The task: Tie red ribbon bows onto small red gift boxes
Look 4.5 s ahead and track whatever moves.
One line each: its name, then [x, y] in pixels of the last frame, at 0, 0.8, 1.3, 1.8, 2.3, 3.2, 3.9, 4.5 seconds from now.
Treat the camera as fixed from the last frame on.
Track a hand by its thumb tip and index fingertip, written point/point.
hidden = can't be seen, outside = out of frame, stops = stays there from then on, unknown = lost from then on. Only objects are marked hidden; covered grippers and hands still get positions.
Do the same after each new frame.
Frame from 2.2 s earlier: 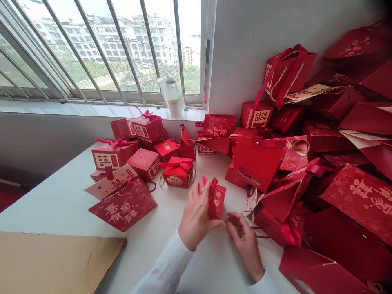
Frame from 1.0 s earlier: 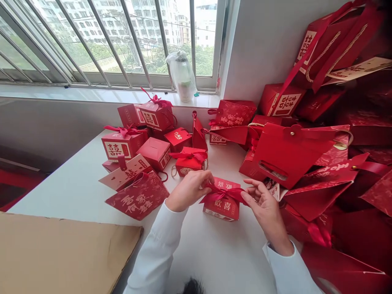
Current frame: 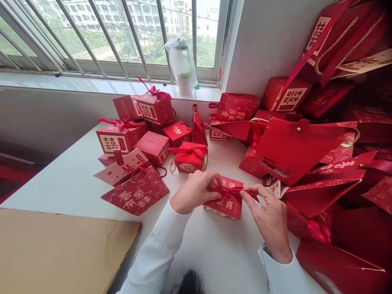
small red gift box with gold characters: [224, 198] [235, 206] [233, 208] [232, 209] [230, 205] [231, 209] [232, 208] [231, 198]
red satin ribbon: [225, 190] [239, 194] [248, 194] [238, 202] [235, 202] [234, 201] [236, 203] [233, 192]
left hand: [220, 195]/[220, 191] [241, 198]/[237, 195] [233, 199]/[230, 200] [227, 193]/[229, 181] [213, 191]/[214, 183] [216, 189]/[225, 191] [212, 191]/[220, 196] [211, 195]/[216, 200]
right hand: [243, 191]/[243, 193] [249, 185]/[246, 188] unknown

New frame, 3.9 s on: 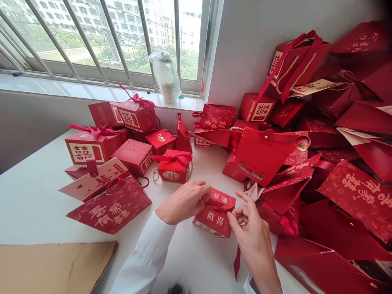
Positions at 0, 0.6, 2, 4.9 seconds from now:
small red gift box with gold characters: [216, 213] [215, 205] [215, 205] [211, 203]
red satin ribbon: [219, 207] [217, 199] [216, 199] [212, 198]
left hand: [196, 198]/[204, 202] [194, 201]/[200, 206] [208, 187]/[205, 194] unknown
right hand: [232, 209]/[236, 193] [228, 193]/[231, 181] [230, 194]/[227, 184] unknown

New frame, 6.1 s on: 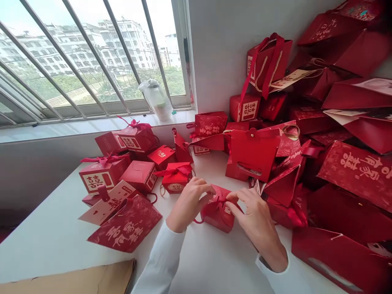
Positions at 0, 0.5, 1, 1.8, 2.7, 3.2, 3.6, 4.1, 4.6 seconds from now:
left hand: [214, 193]/[216, 198] [216, 197]/[218, 202] [216, 194]/[216, 201] [213, 191]/[212, 197] [215, 195]/[214, 201] [214, 190]/[213, 200] [216, 189]/[215, 200] [216, 201]/[210, 203] [204, 201]/[209, 204]
right hand: [228, 202]/[225, 204] [224, 202]/[223, 206] [225, 198]/[223, 203] [225, 195]/[221, 200] [224, 196]/[219, 200] [223, 193]/[218, 199] [219, 193]/[218, 201] [222, 192]/[220, 201] [216, 192]/[219, 204]

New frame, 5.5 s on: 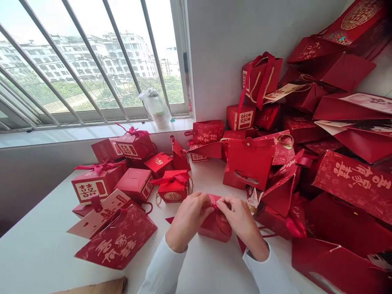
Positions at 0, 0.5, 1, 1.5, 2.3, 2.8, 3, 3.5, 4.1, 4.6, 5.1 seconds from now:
left hand: [211, 205]/[209, 212] [211, 207]/[208, 216] [221, 205]/[214, 214] [215, 206]/[214, 213] [212, 208]/[212, 213] [211, 212]/[211, 214] [210, 215]/[207, 215] [208, 204]/[206, 212] [209, 203]/[213, 209] [209, 201]/[211, 207] [214, 207]/[215, 211]
right hand: [221, 201]/[218, 212] [221, 201]/[217, 209] [221, 201]/[217, 210] [223, 201]/[220, 210] [225, 209]/[224, 214] [227, 203]/[225, 201] [229, 202]/[227, 198] [225, 205]/[224, 202] [227, 205]/[222, 200] [221, 207]/[218, 207] [222, 207]/[219, 211]

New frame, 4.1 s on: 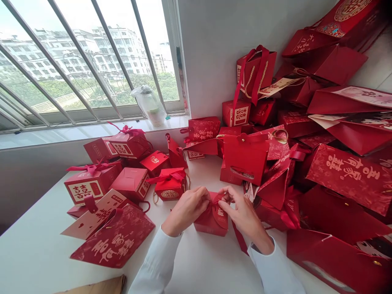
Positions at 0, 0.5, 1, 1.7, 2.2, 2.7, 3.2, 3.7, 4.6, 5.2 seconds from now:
left hand: [205, 200]/[208, 205] [204, 198]/[206, 203] [209, 203]/[211, 207] [206, 201]/[209, 204] [210, 197]/[210, 202] [206, 199]/[209, 201] [208, 195]/[208, 200] [205, 198]/[205, 204] [198, 205]/[193, 212] [207, 209]/[201, 213]
right hand: [222, 200]/[218, 196] [217, 203]/[213, 203] [218, 203]/[214, 207] [219, 203]/[216, 207] [218, 203]/[216, 206] [218, 204]/[215, 206] [219, 197]/[216, 204] [221, 198]/[217, 206] stops

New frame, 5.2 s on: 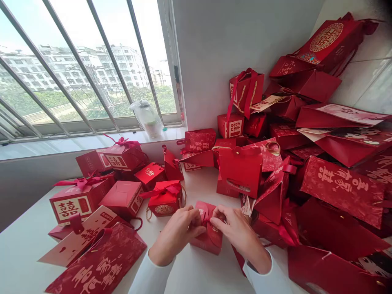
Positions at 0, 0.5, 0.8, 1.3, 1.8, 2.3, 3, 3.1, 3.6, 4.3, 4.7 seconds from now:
small red gift box with gold characters: [207, 229] [207, 227] [208, 227] [207, 228] [207, 228] [207, 226] [207, 228] [207, 230] [207, 232] [208, 237] [208, 239]
red satin ribbon: [207, 220] [208, 217] [208, 218] [208, 219] [208, 221] [208, 220] [209, 220] [209, 220] [208, 219] [211, 228] [207, 228]
left hand: [205, 224]/[198, 230] [203, 215]/[200, 226] [202, 220]/[198, 227] [198, 216]/[194, 223] [205, 220]/[191, 229] [204, 222]/[194, 229] [206, 223]/[199, 230] [206, 225]/[200, 232] [207, 225]/[205, 222] [210, 234]/[208, 219] [199, 231]/[197, 237]
right hand: [215, 217]/[214, 224] [216, 215]/[215, 223] [216, 215]/[215, 222] [218, 216]/[217, 223] [215, 219]/[215, 226] [217, 217]/[217, 224] [219, 216]/[218, 225] [217, 216]/[218, 224] [214, 222]/[211, 222] [214, 224]/[212, 229] [214, 226]/[212, 232]

